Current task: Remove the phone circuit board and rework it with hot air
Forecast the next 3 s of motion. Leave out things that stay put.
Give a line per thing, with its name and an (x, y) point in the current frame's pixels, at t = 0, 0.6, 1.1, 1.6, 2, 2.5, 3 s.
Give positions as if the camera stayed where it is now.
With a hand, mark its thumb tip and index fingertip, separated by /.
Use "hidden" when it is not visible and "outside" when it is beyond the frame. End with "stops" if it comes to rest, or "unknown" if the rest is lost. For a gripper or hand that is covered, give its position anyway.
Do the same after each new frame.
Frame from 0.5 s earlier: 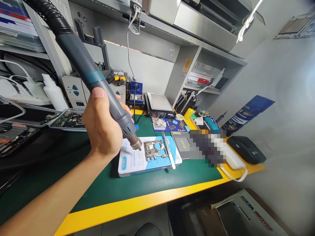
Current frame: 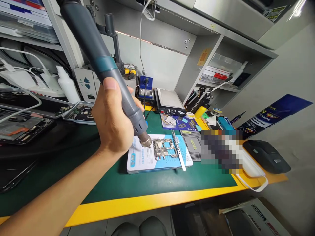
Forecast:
gray and teal hot air gun: (109, 75) (144, 74) (131, 83) (131, 81) (141, 75) (129, 83) (129, 88)
metal tweezers: (179, 150) (179, 150) (181, 154) (192, 107) (184, 116) (181, 117) (180, 119)
left hand: (106, 77)/(134, 95) (144, 73)/(153, 90) (133, 82)/(145, 95) (135, 80)/(145, 92) (143, 73)/(152, 85) (137, 83)/(140, 88) (144, 98)/(140, 100)

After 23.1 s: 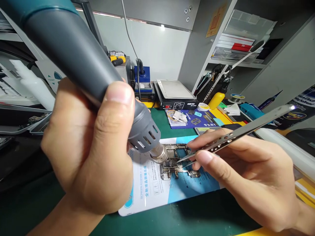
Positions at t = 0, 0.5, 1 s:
metal tweezers: (229, 138) (226, 138) (235, 167)
right hand: (195, 151)/(191, 153) (195, 151)/(190, 154) (200, 172)/(198, 164)

